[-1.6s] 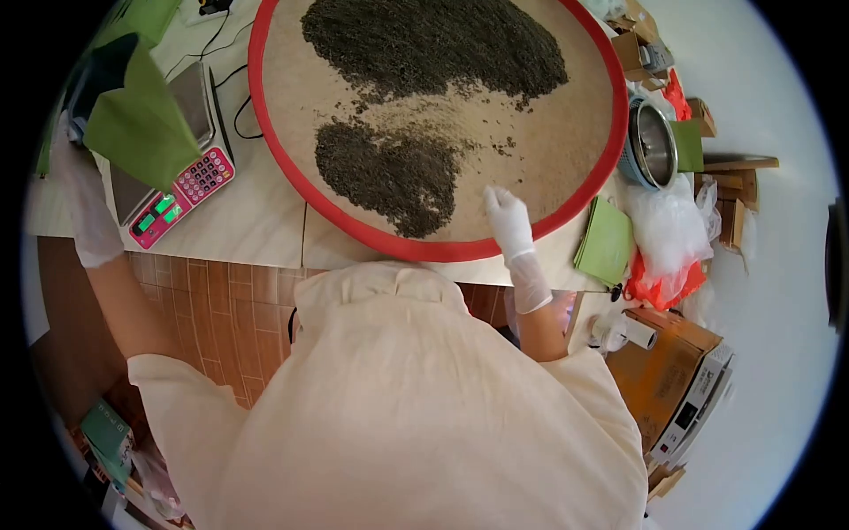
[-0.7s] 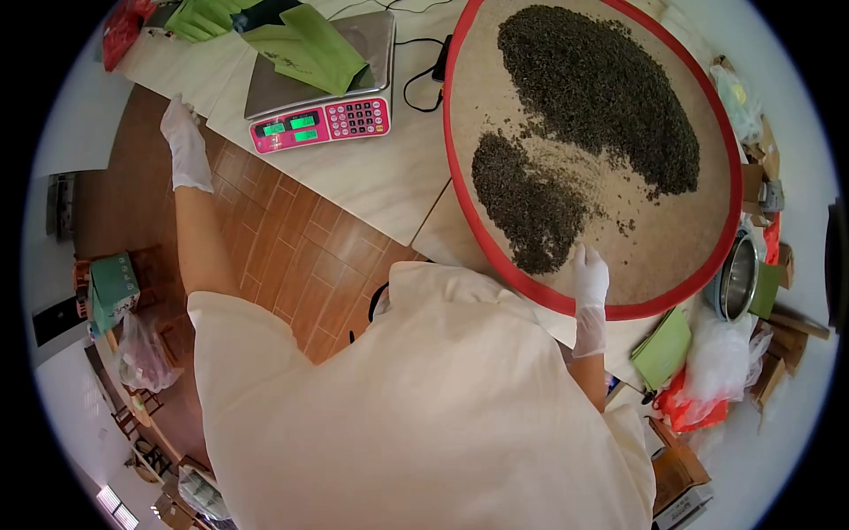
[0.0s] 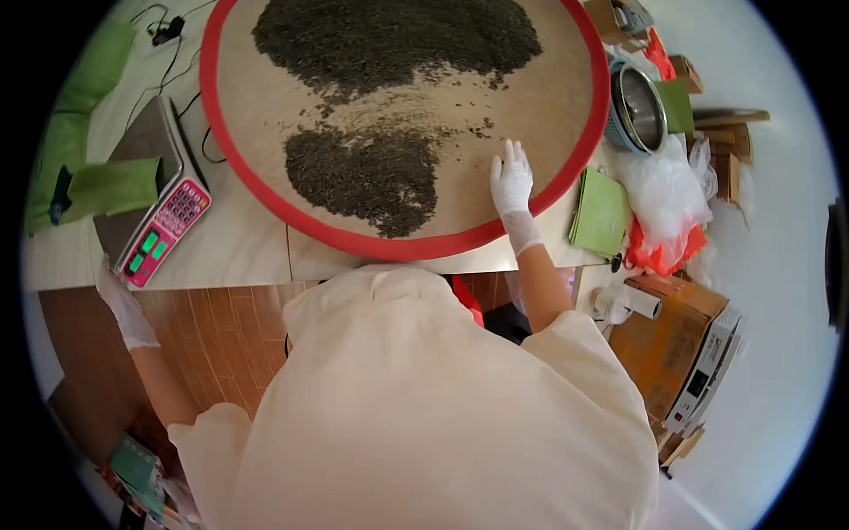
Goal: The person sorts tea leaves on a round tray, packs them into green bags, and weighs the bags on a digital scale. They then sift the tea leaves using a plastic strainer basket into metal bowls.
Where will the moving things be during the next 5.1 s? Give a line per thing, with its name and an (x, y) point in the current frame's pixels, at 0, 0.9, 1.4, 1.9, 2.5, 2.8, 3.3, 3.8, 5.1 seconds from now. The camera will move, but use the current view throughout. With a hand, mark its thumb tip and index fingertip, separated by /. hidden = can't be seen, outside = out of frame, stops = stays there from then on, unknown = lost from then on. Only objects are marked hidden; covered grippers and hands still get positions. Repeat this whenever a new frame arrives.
blue plastic strainer basket: (618, 122) (618, 122) (618, 122) (626, 114) (631, 18) outside (483, 81) (492, 90) (492, 90)
stainless steel bowl: (639, 109) (639, 109) (639, 109) (636, 107) (666, 83) (554, 90) (447, 140) (413, 97) (413, 97)
small heap of tea leaves: (365, 176) (365, 176) (365, 176) (365, 176) (365, 176) (365, 176) (365, 176) (331, 170) (465, 77)
left hand: (106, 255)/(110, 254) (244, 182)/(254, 174) (592, 138)/(582, 128) (636, 119)/(622, 116) (640, 35)/(615, 15) (366, 58)/(320, 59) (416, 94)/(419, 105) (303, 145)/(289, 128) (456, 5)/outside
right hand: (496, 159)/(509, 143) (506, 156)/(509, 147) (650, 151)/(642, 148) (627, 142)/(626, 137) (685, 154)/(670, 143) (588, 143)/(573, 137) (511, 159)/(501, 151) (340, 198)/(365, 137) (561, 77)/(563, 58)

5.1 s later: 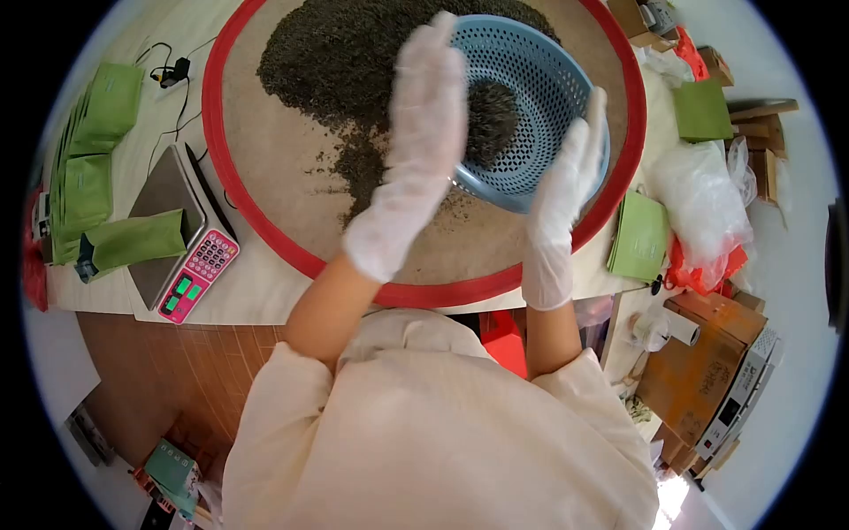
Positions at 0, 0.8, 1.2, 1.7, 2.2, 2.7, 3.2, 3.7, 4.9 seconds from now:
small heap of tea leaves: (488, 122) (488, 122) (488, 122) (488, 122) (488, 122) (505, 93) (489, 113) stops
left hand: (454, 52)/(450, 25) (265, 206)/(272, 190) (274, 191)/(279, 175) (356, 177)/(343, 156) (342, 168)/(350, 154) (486, 43)/(493, 19) (244, 115)/(265, 85) (240, 213)/(257, 188) (314, 169)/(333, 153)
right hand: (593, 127)/(595, 96) (339, 197)/(328, 180) (347, 233)/(331, 206) (386, 185)/(405, 156) (368, 166)/(358, 159) (529, 69)/(514, 45) (396, 192)/(380, 169) (350, 233)/(331, 210) (365, 153)/(337, 150)

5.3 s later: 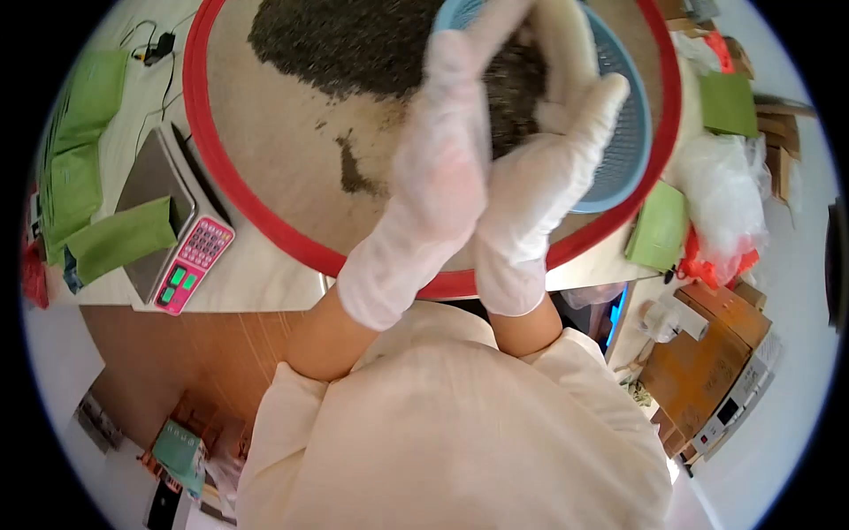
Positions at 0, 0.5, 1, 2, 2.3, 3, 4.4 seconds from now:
blue plastic strainer basket: (590, 113) (590, 113) (590, 113) (590, 113) (590, 113) (590, 113) (646, 84)
small heap of tea leaves: (511, 95) (541, 84) (541, 84) (541, 84) (541, 84) (541, 84) (525, 73)
left hand: (443, 51)/(520, 3) (561, 61)/(548, 17) (203, 204)/(224, 163) (214, 229)/(243, 183) (204, 254)/(237, 198) (359, 110)/(372, 77) (492, 61)/(468, 59)
right hand: (610, 52)/outside (602, 88)/(572, 42) (335, 146)/(329, 121) (336, 184)/(343, 181) (352, 135)/(363, 141) (572, 86)/(586, 73) (679, 137)/(682, 113)

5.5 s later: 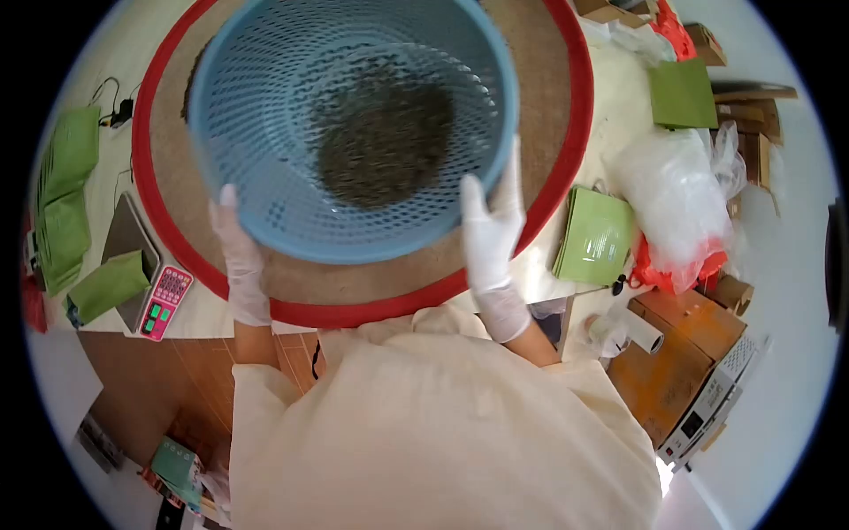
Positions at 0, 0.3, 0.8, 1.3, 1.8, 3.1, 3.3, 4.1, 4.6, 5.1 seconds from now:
blue plastic strainer basket: (356, 122) (363, 120) (400, 117) (425, 133) (384, 149) (421, 96) (404, 102) (429, 106) (467, 104) (422, 94)
small heap of tea leaves: (385, 140) (384, 160) (383, 166) (426, 163) (373, 151) (423, 150) (394, 164) (432, 175) (414, 164) (354, 149)
left hand: (234, 185)/(249, 156) (253, 189)/(259, 173) (262, 180)/(262, 168) (256, 160)/(285, 142) (251, 170)/(278, 155) (148, 175)/(155, 121) (209, 122)/(237, 91) (232, 127)/(287, 91) (197, 295)/(207, 264) (85, 331)/(72, 313)
right hand: (478, 180)/(524, 138) (483, 178)/(520, 139) (517, 168)/(547, 134) (547, 170)/(570, 133) (501, 202)/(540, 163) (530, 173)/(523, 164) (510, 180)/(502, 170) (542, 197)/(531, 185) (503, 220)/(499, 199) (427, 235)/(433, 218)

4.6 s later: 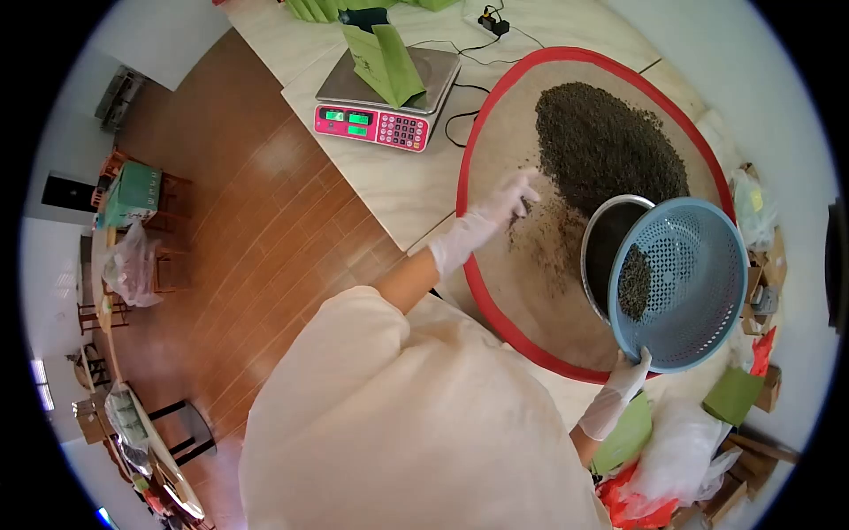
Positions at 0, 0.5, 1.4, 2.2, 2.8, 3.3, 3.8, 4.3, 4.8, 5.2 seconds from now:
open green tea bag: (382, 60) (384, 60) (518, 95) (590, 181) (604, 172) (606, 172) (583, 145) (436, 33) (385, 49) (379, 52)
blue plastic strainer basket: (678, 284) (682, 257) (741, 192) (683, 68) (679, 64) (686, 57) (703, 55) (663, 157) (648, 136) (609, 98)
small heap of tea leaves: (634, 282) (640, 245) (691, 177) (671, 113) hidden hidden hidden hidden hidden hidden
left hand: (526, 176)/(537, 176) (336, 34)/(354, 15) (499, 31)/(490, 50) (619, 99)/(614, 119) (617, 93)/(615, 113) (617, 94)/(614, 114) (577, 69)/(577, 91) outside (369, 36)/(378, 56) (553, 137)/(563, 123)
right hand: (646, 348)/(644, 339) (631, 314)/(631, 312) (692, 282)/(695, 273) (687, 199)/(743, 182) (693, 185)/(745, 161) (699, 177)/(746, 165) (713, 159)/(728, 161) (633, 229)/(646, 228) (626, 217)/(647, 217) (598, 199)/(621, 197)

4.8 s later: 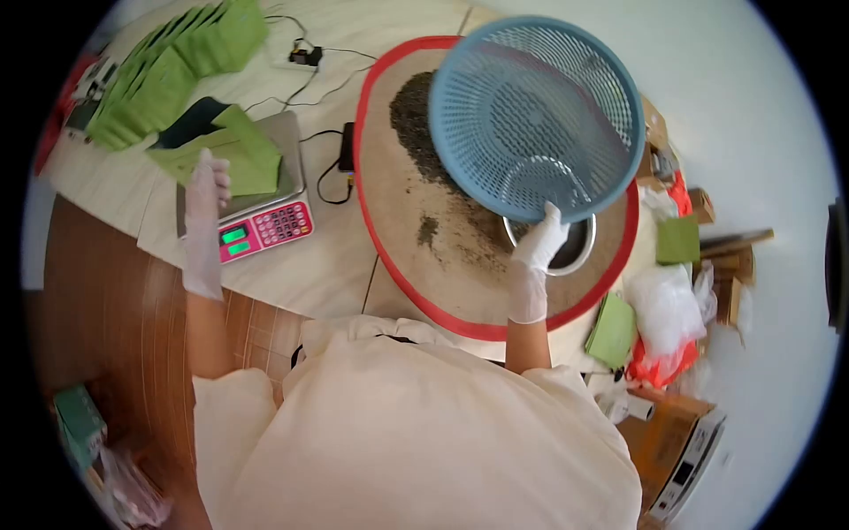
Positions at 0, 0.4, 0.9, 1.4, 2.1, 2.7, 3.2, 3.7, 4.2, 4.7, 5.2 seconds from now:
blue plastic strainer basket: (536, 119) (501, 111) (472, 129) (454, 134) (510, 130) (617, 155) (687, 263) (659, 258) stops
stainless steel bowl: (550, 223) (550, 223) (550, 223) (550, 223) (550, 223) (550, 223) (565, 223) (642, 215) (671, 246) (653, 246) (653, 246)
left hand: (208, 150)/(225, 165) (458, 171)/(460, 151) (442, 183)/(441, 183) (448, 203)/(448, 198) (463, 202)/(484, 174) (474, 186)/(455, 145) (510, 239)/(496, 238) (602, 225)/(582, 207) (652, 237)/(646, 240) (654, 252)/(641, 252) (415, 357)/(417, 340)
right hand: (550, 204)/(563, 190) (533, 214)/(549, 199) (522, 222)/(541, 209) (515, 221)/(541, 210) (547, 230)/(584, 203) (622, 239)/(643, 234) (670, 288)/(665, 283) (643, 278)/(632, 278) (613, 328)/(610, 320) (631, 303)/(627, 295) (573, 267)/(563, 260)

